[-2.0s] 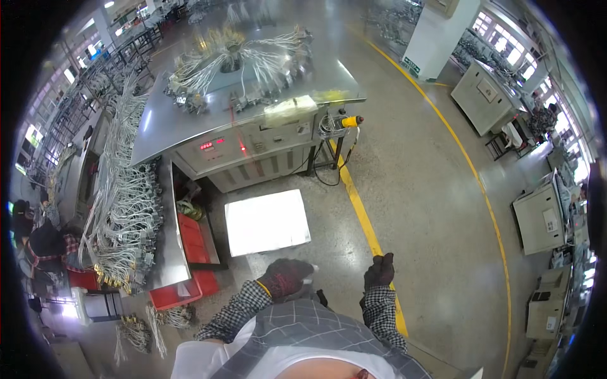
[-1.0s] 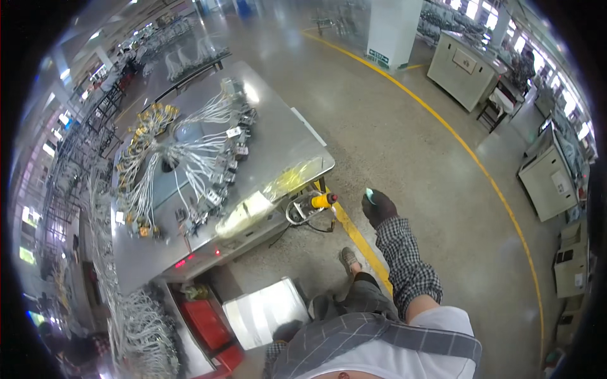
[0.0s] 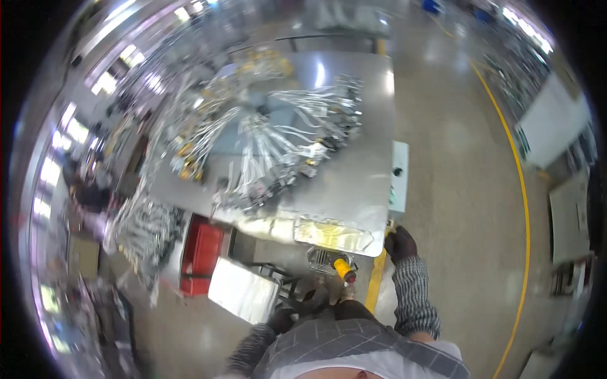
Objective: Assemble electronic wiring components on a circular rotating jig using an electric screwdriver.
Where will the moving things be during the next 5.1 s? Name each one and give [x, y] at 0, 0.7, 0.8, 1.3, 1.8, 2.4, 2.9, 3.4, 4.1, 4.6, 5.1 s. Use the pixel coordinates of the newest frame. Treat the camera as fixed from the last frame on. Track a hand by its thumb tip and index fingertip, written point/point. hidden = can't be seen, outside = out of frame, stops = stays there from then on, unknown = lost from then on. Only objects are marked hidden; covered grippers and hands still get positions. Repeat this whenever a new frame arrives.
yellow electric screwdriver: [342, 268] [342, 268] [342, 268] [342, 268] [342, 268] [342, 268] [342, 268] [342, 268] [371, 274] [259, 248] [221, 157]
large bundle of wired metal components: [266, 161] [266, 161] [266, 161] [205, 142] [219, 138] [218, 145] [207, 137] stops
bundle of wired metal components: [322, 102] [322, 102] [322, 102] [323, 106] [332, 105] [322, 90] [308, 91] stops
left hand: [297, 319]/[296, 311] [218, 205]/[210, 189] [223, 176]/[217, 162] [239, 127]/[239, 118] [246, 128]/[247, 118] [259, 121]/[259, 115] [199, 182]/[202, 166] [203, 176]/[207, 164] [208, 191]/[217, 165] [223, 188]/[226, 164] [223, 192]/[225, 170]
right hand: [388, 235]/[388, 225] [425, 198]/[433, 181] [397, 176]/[406, 155] [253, 122]/[273, 108] [275, 121]/[278, 112] [274, 104]/[278, 101] [284, 133]/[280, 116] [334, 289]/[335, 297] [376, 267]/[393, 262] [234, 292]/[228, 261] [189, 157]/[210, 123]

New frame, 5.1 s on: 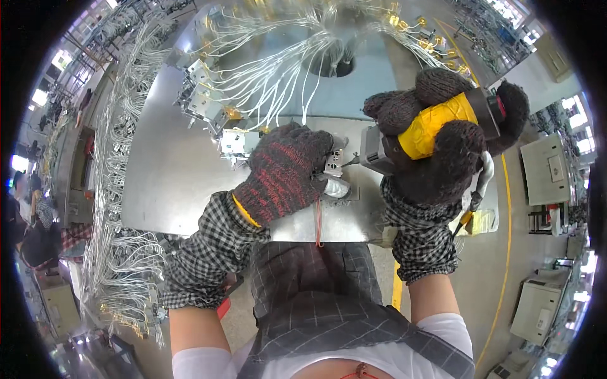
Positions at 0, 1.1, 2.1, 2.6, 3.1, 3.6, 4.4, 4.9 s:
yellow electric screwdriver: [432, 128] [415, 130] [410, 132] [417, 127] [463, 126] [435, 127] [411, 126] [428, 123]
metal component with silver lead: [334, 161] [334, 166] [334, 166] [334, 166] [372, 172] hidden hidden hidden
metal component with silver lead: [234, 142] [234, 142] [252, 139] [263, 138] [342, 168] [338, 162] [349, 190] [349, 190]
metal component with silver lead: hidden hidden hidden hidden hidden [250, 144] [297, 153] [327, 160]
left hand: [338, 183]/[338, 143] [305, 184]/[318, 162] [323, 186]/[303, 96] [284, 154]/[279, 112] [357, 191]/[358, 145] [348, 192]/[343, 149] [295, 161]/[310, 136] [334, 181]/[334, 138]
right hand: [461, 131]/[486, 75] [416, 141]/[469, 78] [398, 127]/[462, 80] [408, 121]/[478, 71] [505, 108]/[520, 92] [440, 109]/[507, 78] [404, 111]/[467, 59] [438, 100]/[495, 71]

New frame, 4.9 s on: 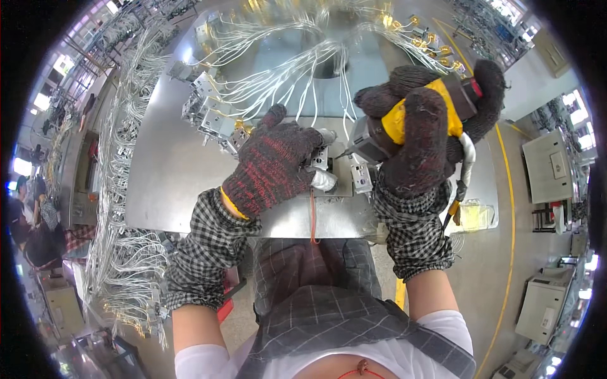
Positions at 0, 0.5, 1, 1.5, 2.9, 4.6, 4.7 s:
yellow electric screwdriver: [415, 117] [419, 107] [406, 122] [395, 121] [400, 123] [413, 126] [413, 126]
metal component with silver lead: hidden hidden hidden hidden [219, 128] [325, 159] [324, 159]
left hand: [328, 178]/[327, 136] [321, 168]/[327, 131] [317, 174]/[328, 142] [269, 156]/[268, 116] [229, 121]/[241, 97] [337, 188]/[333, 141] [337, 188]/[334, 141]
right hand: [415, 89]/[480, 59] [439, 79]/[448, 47] [408, 101]/[466, 66] [363, 114]/[448, 59] [384, 107]/[460, 66] [417, 107]/[478, 73] [415, 107]/[479, 74]

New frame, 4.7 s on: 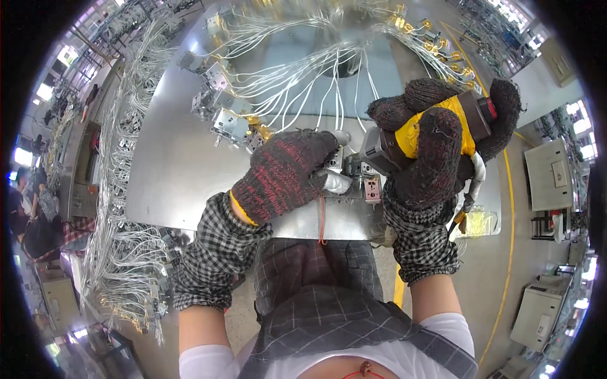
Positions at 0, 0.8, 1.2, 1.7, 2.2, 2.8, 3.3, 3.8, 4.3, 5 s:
yellow electric screwdriver: [430, 132] [419, 131] [444, 123] [437, 128] [418, 127] [464, 127] [435, 128] [420, 135] [418, 132] [426, 127]
metal component with silver lead: [334, 159] [339, 160] [346, 167] hidden hidden hidden hidden hidden hidden hidden
metal component with silver lead: hidden [306, 169] [318, 169] [340, 159] [334, 160] [375, 160] [354, 185] stops
metal component with silver lead: hidden hidden hidden [270, 137] [287, 157] [343, 143] [331, 154] [338, 160] stops
metal component with silver lead: hidden hidden hidden hidden hidden [243, 129] [243, 129] [243, 129] [282, 141] [339, 160]
left hand: [346, 189]/[344, 141] [291, 193]/[311, 162] [334, 191]/[338, 145] [349, 188]/[341, 143] [271, 155]/[288, 115] [353, 165]/[351, 107] [342, 183]/[329, 140] [339, 183]/[339, 132] [285, 153]/[273, 116] [348, 188]/[337, 144]
right hand: [435, 113]/[494, 83] [395, 122]/[475, 78] [463, 102]/[505, 77] [436, 105]/[495, 77] [401, 116]/[477, 76] [490, 107]/[528, 94] [444, 105]/[506, 86] [420, 111]/[487, 80] [403, 109]/[485, 79] [430, 109]/[493, 78]

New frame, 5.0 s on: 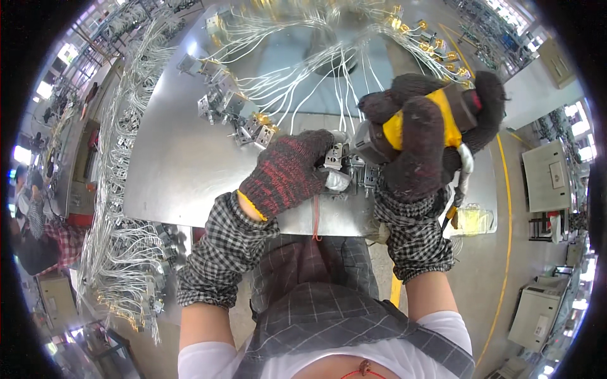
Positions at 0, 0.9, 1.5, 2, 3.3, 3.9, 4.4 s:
yellow electric screwdriver: [417, 121] [419, 122] [422, 124] [419, 126] [429, 116] [424, 123] [412, 133]
metal component with silver lead: [334, 156] [355, 168] [355, 168] [355, 168] hidden hidden hidden
metal component with silver lead: hidden [309, 155] [332, 155] [336, 157] [346, 167] hidden hidden
metal component with silver lead: hidden hidden hidden hidden [317, 156] [330, 160] [334, 162]
left hand: [343, 185]/[333, 142] [312, 177]/[319, 142] [342, 181]/[337, 141] [341, 181]/[339, 141] [334, 180]/[333, 127] [328, 177]/[340, 138] [325, 177]/[336, 141]
right hand: [420, 102]/[484, 74] [428, 101]/[482, 73] [427, 99]/[487, 75] [417, 97]/[482, 73] [428, 98]/[487, 72] [422, 100]/[487, 76] [396, 121]/[469, 76]

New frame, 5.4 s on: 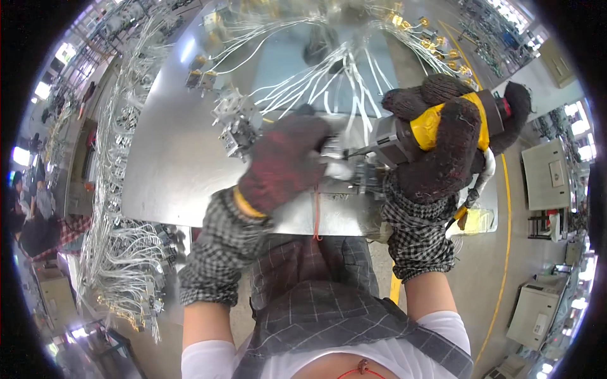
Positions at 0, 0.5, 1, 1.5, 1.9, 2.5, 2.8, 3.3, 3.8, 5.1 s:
yellow electric screwdriver: [441, 125] [437, 122] [435, 130] [427, 124] [445, 122] [424, 130] [416, 128] [427, 128] [467, 121] [432, 122]
metal component with silver lead: [331, 149] [335, 155] [342, 157] [340, 153] [340, 153] hidden hidden hidden hidden hidden
metal component with silver lead: hidden hidden hidden hidden hidden hidden [286, 155] [308, 157] [363, 146] hidden
metal component with silver lead: hidden hidden hidden hidden hidden hidden hidden hidden [285, 143] [328, 146]
left hand: [356, 170]/[346, 124] [329, 168]/[346, 134] [337, 174]/[342, 138] [314, 178]/[325, 133] [341, 179]/[346, 130] [345, 182]/[341, 136] [287, 146]/[278, 93] [331, 182]/[316, 138] [375, 172]/[368, 121] [339, 176]/[334, 126]
right hand: [477, 113]/[504, 83] [460, 108]/[496, 82] [425, 109]/[484, 79] [415, 106]/[491, 81] [461, 100]/[506, 81] [422, 108]/[480, 81] [414, 113]/[477, 82] [440, 107]/[479, 76] [489, 99]/[514, 87] [421, 106]/[440, 65]

